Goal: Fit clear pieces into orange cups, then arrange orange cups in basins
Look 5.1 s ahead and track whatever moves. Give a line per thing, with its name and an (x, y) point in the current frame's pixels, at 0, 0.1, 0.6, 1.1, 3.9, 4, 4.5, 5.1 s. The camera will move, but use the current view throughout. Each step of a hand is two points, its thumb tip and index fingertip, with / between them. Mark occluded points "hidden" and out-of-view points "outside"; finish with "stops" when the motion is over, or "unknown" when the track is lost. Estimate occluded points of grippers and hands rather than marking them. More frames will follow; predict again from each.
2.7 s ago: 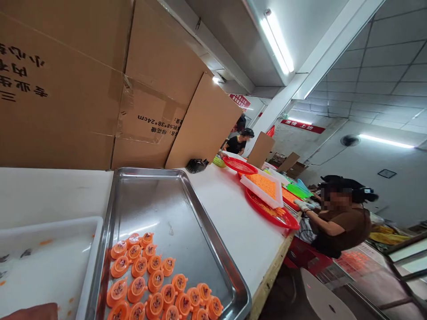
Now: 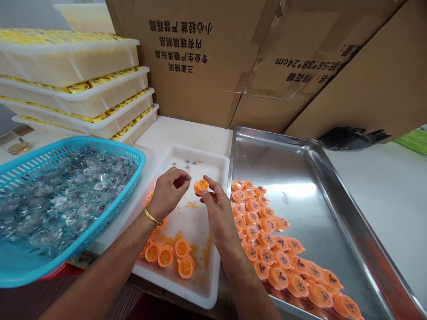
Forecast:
orange plastic cup: (202, 187) (203, 185) (203, 185) (197, 189) (271, 204) (327, 226) (321, 255) (294, 246)
small clear printed piece: (189, 180) (189, 180) (192, 183) (193, 188) hidden hidden hidden hidden
left hand: (188, 180)/(191, 180) (190, 180)/(191, 181) (192, 179)/(197, 175) (193, 184)/(193, 178) unknown
right hand: (203, 188)/(205, 177) (206, 187)/(208, 176) (209, 186)/(206, 175) (204, 187)/(200, 184) (277, 204)/(271, 197) (321, 218)/(311, 210) (322, 248)/(315, 243) (306, 235)/(302, 223)

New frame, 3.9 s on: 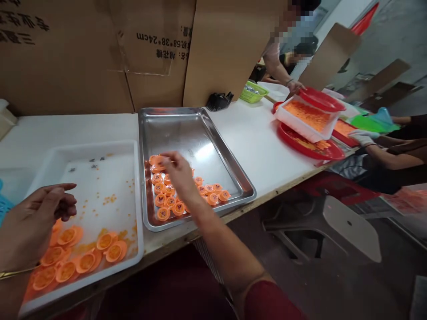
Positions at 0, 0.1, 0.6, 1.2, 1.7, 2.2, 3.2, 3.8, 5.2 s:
orange plastic cup: (157, 161) (196, 158) (209, 177) (197, 181) stops
orange plastic cup: (69, 236) (69, 236) (69, 236) hidden hidden (91, 209) (102, 178) (102, 179) (94, 179)
right hand: (163, 159)/(160, 156) (195, 156)/(192, 154) (210, 173)/(208, 172) (192, 170)/(192, 164) (80, 236)/(73, 225) (97, 209)/(96, 203) (100, 183)/(104, 174) (101, 185)/(105, 174) (95, 185)/(98, 174)

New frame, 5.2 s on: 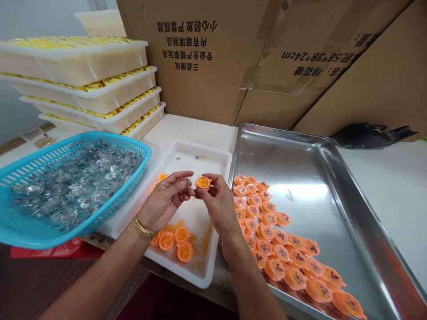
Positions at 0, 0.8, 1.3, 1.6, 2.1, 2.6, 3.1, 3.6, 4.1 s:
orange plastic cup: (204, 183) (203, 185) (202, 186) (206, 190) (317, 231) (312, 241) (306, 253) stops
orange plastic cup: (181, 235) (181, 235) (181, 235) (181, 235) (181, 235) (181, 235) (181, 235) (180, 231) (182, 198)
small clear printed piece: (189, 183) (201, 184) hidden hidden hidden hidden hidden hidden hidden
small clear printed piece: hidden hidden hidden hidden hidden hidden hidden (173, 182) (171, 194)
left hand: (187, 180)/(191, 172) (204, 181)/(204, 177) (205, 181)/(201, 176) (206, 187)/(200, 183) (196, 195)/(194, 192) (159, 165)/(165, 164) (184, 175)/(188, 178) (172, 184)/(176, 179) (175, 192)/(178, 189)
right hand: (199, 187)/(203, 177) (199, 187)/(200, 179) (203, 182)/(201, 178) (204, 183)/(201, 180) (314, 223)/(308, 219) (299, 214)/(301, 207) (199, 230)/(193, 221) (189, 231)/(181, 225) (182, 204)/(183, 194)

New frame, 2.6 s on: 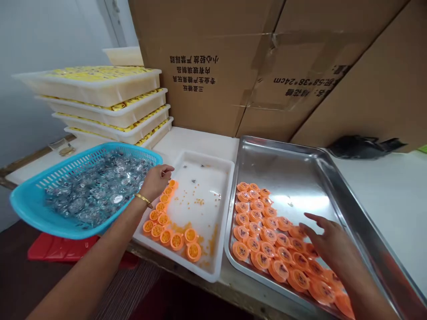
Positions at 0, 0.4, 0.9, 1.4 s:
orange plastic cup: (311, 242) (305, 251) stops
orange plastic cup: (191, 236) (191, 236) (190, 232) (192, 201)
small clear printed piece: hidden hidden (183, 187) (183, 197)
left hand: (172, 172)/(176, 171) (192, 182)/(195, 184) (182, 190)/(185, 185) (186, 195)/(188, 193)
right hand: (299, 218)/(301, 212) (208, 230)/(202, 222) (199, 232)/(191, 227) (192, 206)/(193, 197)

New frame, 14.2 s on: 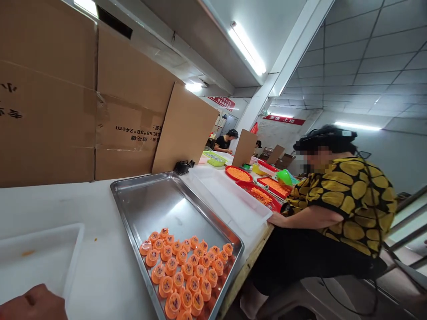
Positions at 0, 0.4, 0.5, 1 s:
orange plastic cup: hidden (11, 309) (17, 301) outside

